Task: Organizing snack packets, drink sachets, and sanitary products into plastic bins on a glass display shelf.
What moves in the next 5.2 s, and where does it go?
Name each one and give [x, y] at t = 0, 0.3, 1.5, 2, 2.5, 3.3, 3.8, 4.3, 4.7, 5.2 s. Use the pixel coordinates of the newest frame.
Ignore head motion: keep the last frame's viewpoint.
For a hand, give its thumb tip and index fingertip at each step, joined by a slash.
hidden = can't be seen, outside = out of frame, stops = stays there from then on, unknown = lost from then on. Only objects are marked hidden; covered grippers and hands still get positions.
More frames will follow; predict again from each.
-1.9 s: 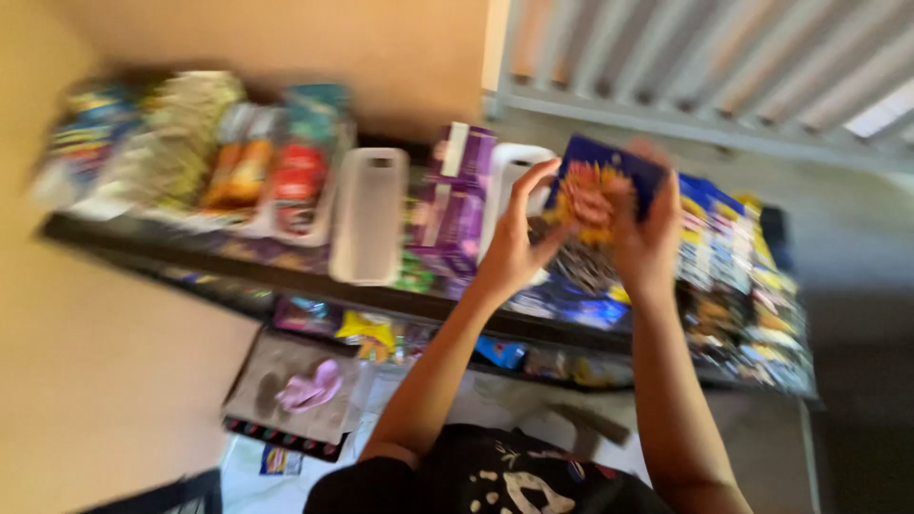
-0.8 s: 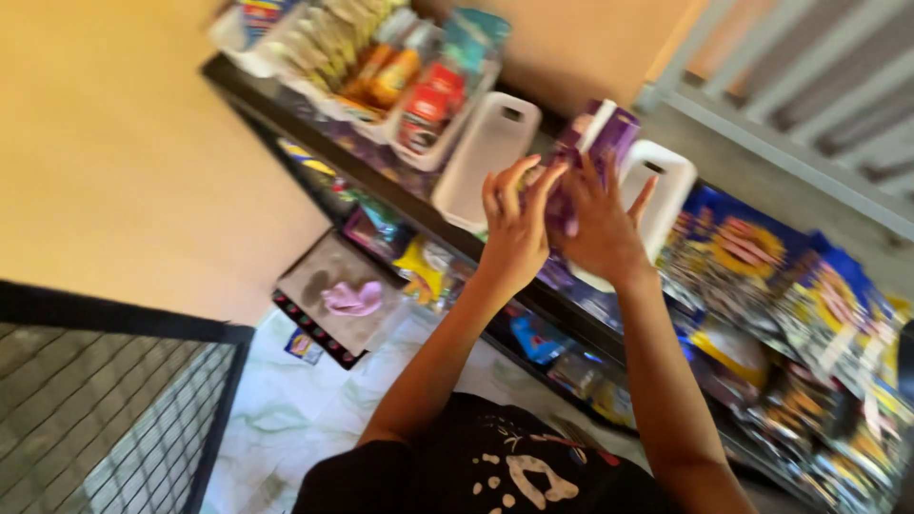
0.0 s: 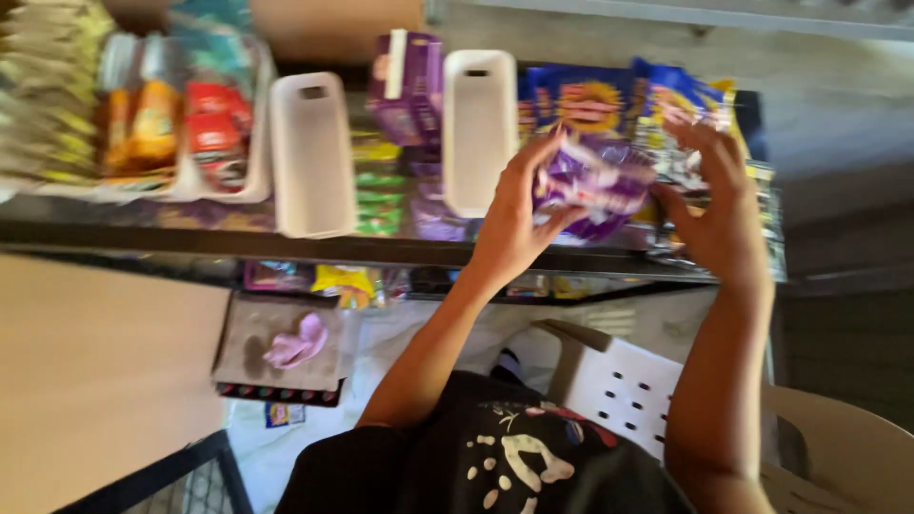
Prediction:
purple sanitary pad pack: [593, 186] [593, 202] [624, 235] [624, 235] [624, 235] [624, 235] [509, 157] [444, 96] [538, 10] [589, 18]
purple sanitary pad pack: [407, 86] [407, 86] [407, 86] [407, 86] [407, 86] [711, 80] [706, 61] [526, 74] outside outside
white plastic bin: [480, 131] [480, 131] [474, 153] [466, 72] [351, 136] [365, 140] stops
left hand: [588, 213]/[554, 138] [586, 225]/[556, 182] [439, 240]/[441, 203] [366, 228]/[304, 190] [365, 223]/[306, 177] [593, 281]/[579, 212] [498, 180]/[486, 139] [471, 133]/[429, 82] [538, 63]/outside [555, 55]/outside
right hand: [653, 203]/[663, 130] [623, 245]/[620, 215] [472, 167]/[489, 115] [477, 149]/[508, 77] [381, 129]/[374, 86] [725, 114]/[775, 102] [714, 103]/[762, 63] [517, 111]/[529, 69] outside outside

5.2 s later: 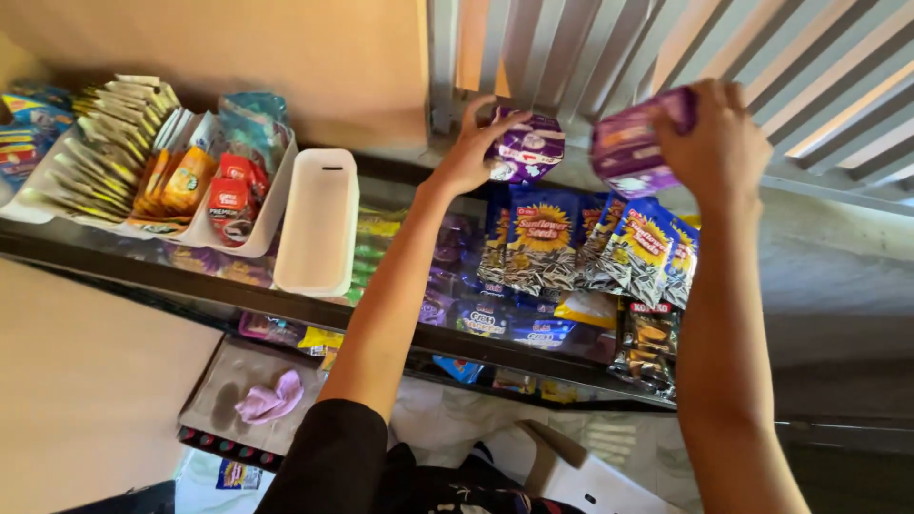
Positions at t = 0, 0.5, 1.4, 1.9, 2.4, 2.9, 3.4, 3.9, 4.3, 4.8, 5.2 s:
purple sanitary pad pack: [524, 146] [531, 133] [539, 173] stops
purple sanitary pad pack: [646, 143] [594, 145] [613, 178] stops
white plastic bin: [249, 193] [249, 193] [249, 193] [285, 201] [343, 227] [344, 225] [342, 222] [322, 235] stops
red coffee sachet: [231, 210] [231, 210] [231, 210] [231, 210] [231, 210] [231, 210] [231, 210] [321, 258] [425, 242] [465, 209] [466, 204]
left hand: [502, 168]/[526, 121] [515, 166]/[515, 102] [368, 240]/[337, 197] [280, 275]/[285, 261] [330, 309]/[332, 294] [355, 296]/[344, 280] [356, 314]/[339, 292] [291, 278]/[266, 256] [376, 304]/[353, 263] [437, 243]/[432, 219] [374, 314]/[378, 301]
right hand: [663, 119]/[694, 93] [599, 106]/[624, 90] [400, 231]/[383, 223] [345, 291]/[363, 252] [424, 266]/[416, 237] [425, 263]/[406, 254] [405, 260]/[385, 258] [316, 265]/[321, 247] [407, 264]/[421, 262] [450, 288]/[448, 256] [429, 272]/[421, 252]

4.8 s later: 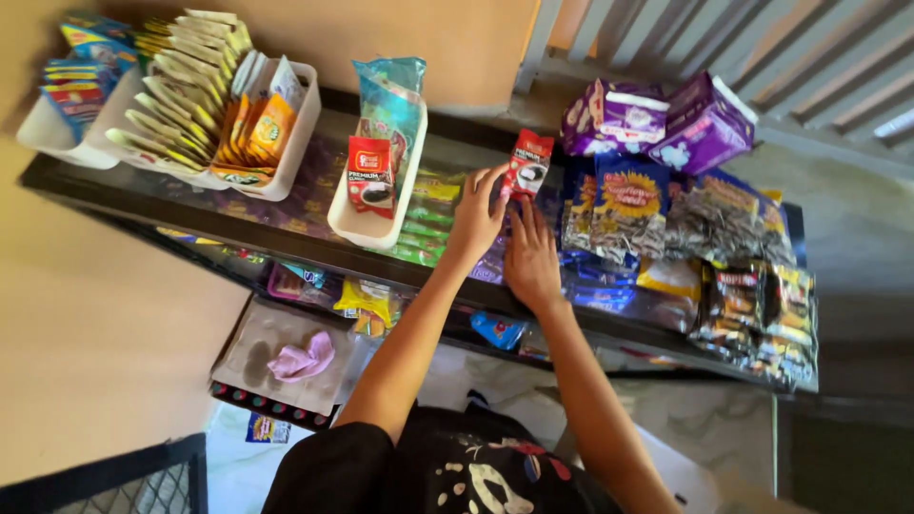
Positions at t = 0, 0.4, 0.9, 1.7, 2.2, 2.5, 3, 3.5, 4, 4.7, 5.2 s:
red coffee sachet: [371, 176] [371, 176] [356, 153] [553, 183] [574, 192] stops
teal snack packet: [387, 126] [387, 126] [387, 126] [387, 126] [370, 153] [404, 122] [552, 225] [557, 223] [562, 249] [539, 272] [484, 223]
left hand: [505, 192]/[504, 165] [451, 250]/[459, 235] [347, 248]/[318, 209] [519, 212]/[532, 167] [404, 240]/[395, 205] [399, 234]/[370, 198] [517, 250]/[516, 227] [495, 229]/[487, 202] [485, 216]/[479, 190] [455, 207]/[457, 194] [467, 222]/[459, 192]
right hand: [511, 241]/[514, 206] [497, 219]/[493, 197] [365, 170]/[385, 147] [526, 261]/[532, 217] [400, 162]/[394, 138] [456, 153]/[469, 109] [556, 242]/[573, 214] [557, 243]/[567, 219] [563, 245]/[609, 216] [566, 241]/[559, 270] [554, 241]/[542, 246]

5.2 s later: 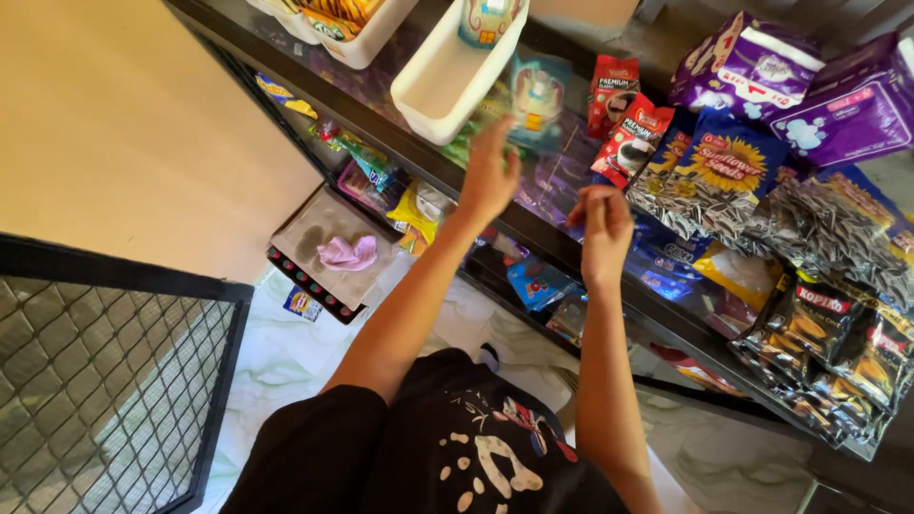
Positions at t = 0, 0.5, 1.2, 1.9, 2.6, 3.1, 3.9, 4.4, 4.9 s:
white plastic bin: [354, 26] [354, 26] [354, 26] [354, 26] [354, 26] [412, 40] [479, 29] [559, 86] [528, 102]
teal snack packet: [490, 20] [490, 20] [514, 14] [626, 132] [632, 109] stops
orange Tang sachet: hidden hidden hidden hidden hidden hidden [447, 105] [447, 105] [503, 141]
left hand: [515, 153]/[515, 117] [528, 174]/[548, 162] [497, 165]/[522, 138] [534, 227]/[554, 196] [498, 203]/[511, 190] [412, 126]/[424, 102] [441, 143]/[457, 131] [538, 181]/[547, 163] [524, 203]/[532, 160]
right hand: [600, 191]/[586, 195] [575, 197]/[567, 200] [518, 33]/outside [657, 164]/[668, 124] [523, 162]/[520, 126] [535, 173]/[561, 136] [588, 162]/[600, 141] [594, 169]/[597, 150] [580, 161]/[570, 147]

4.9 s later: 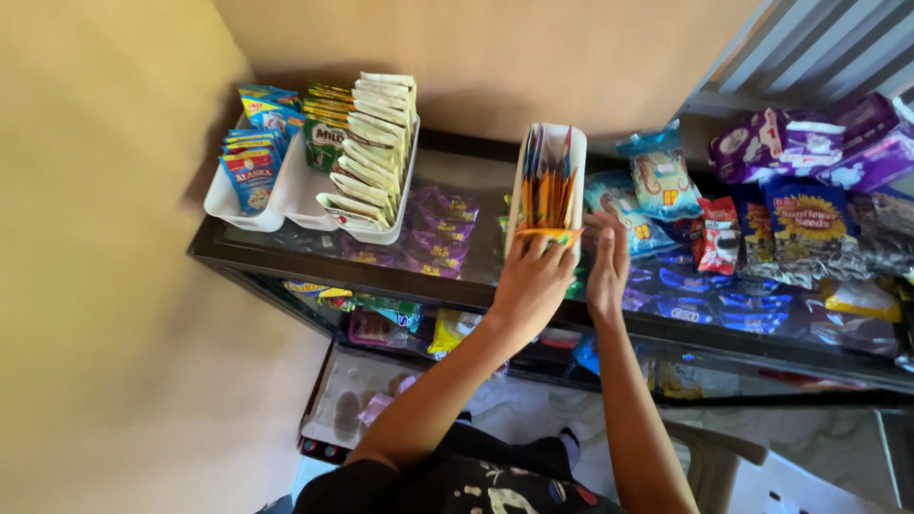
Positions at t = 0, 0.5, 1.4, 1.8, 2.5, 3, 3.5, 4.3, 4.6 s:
white plastic bin: [547, 193] [509, 212] stops
orange Tang sachet: [548, 234] [570, 242] [614, 256] [605, 252] [614, 284] stops
orange Tang sachet: hidden [594, 228] [736, 216] [706, 222] [733, 243] stops
orange drink sachet: hidden hidden [500, 204] [500, 204] [523, 175] [612, 235] [720, 232] [705, 241] [705, 241]
left hand: [577, 278]/[574, 241] [570, 272]/[516, 203] [610, 272]/[602, 251] [612, 269]/[613, 238] [513, 307]/[502, 259] [612, 257]/[598, 241] [655, 333]/[654, 294] [483, 311]/[476, 289] [468, 298]/[464, 274]
right hand: [610, 228]/[591, 217] [631, 218]/[625, 227] [754, 220]/[776, 208] [645, 253]/[665, 206] [554, 171]/[548, 157] [662, 267]/[698, 229] [704, 262]/[727, 223] [493, 249]/[481, 224] [519, 221]/[523, 215]

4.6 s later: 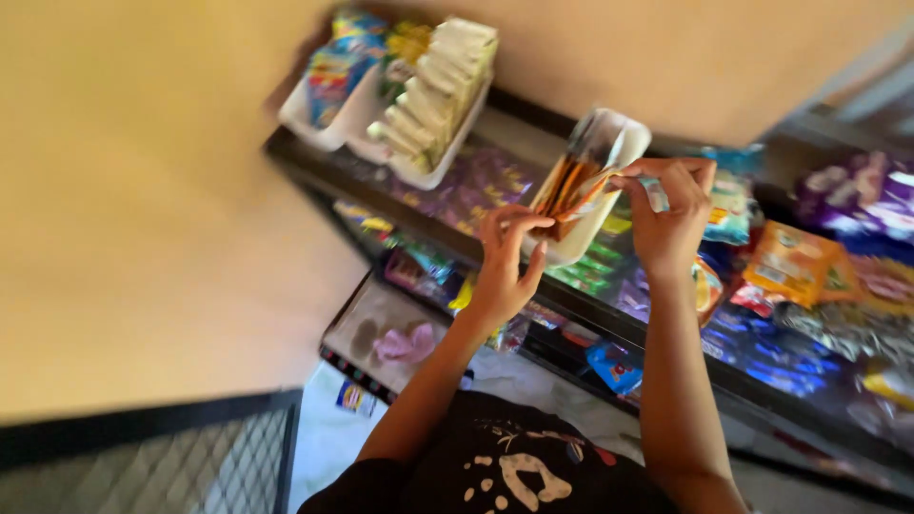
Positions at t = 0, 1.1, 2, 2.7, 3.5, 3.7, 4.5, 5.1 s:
orange Tang sachet: [588, 196] [716, 274] [714, 283] [714, 283] [714, 283] [742, 272] [882, 217] [899, 275]
orange Tang sachet: hidden [599, 200] [655, 219] [839, 240] [788, 233] [812, 248] stops
left hand: [545, 245]/[549, 218] [687, 317]/[695, 296] [647, 248]/[651, 198] [720, 318]/[735, 283] [806, 271]/[828, 256] [771, 275]/[787, 255] [855, 243]/[861, 234] [721, 251]/[747, 233]
right hand: [618, 181]/[626, 174] [747, 281]/[747, 258] [698, 210]/[709, 204] [868, 276]/[895, 246] [773, 308]/[825, 277] [786, 311]/[811, 285] [863, 308]/[888, 284] [800, 291]/[790, 279]

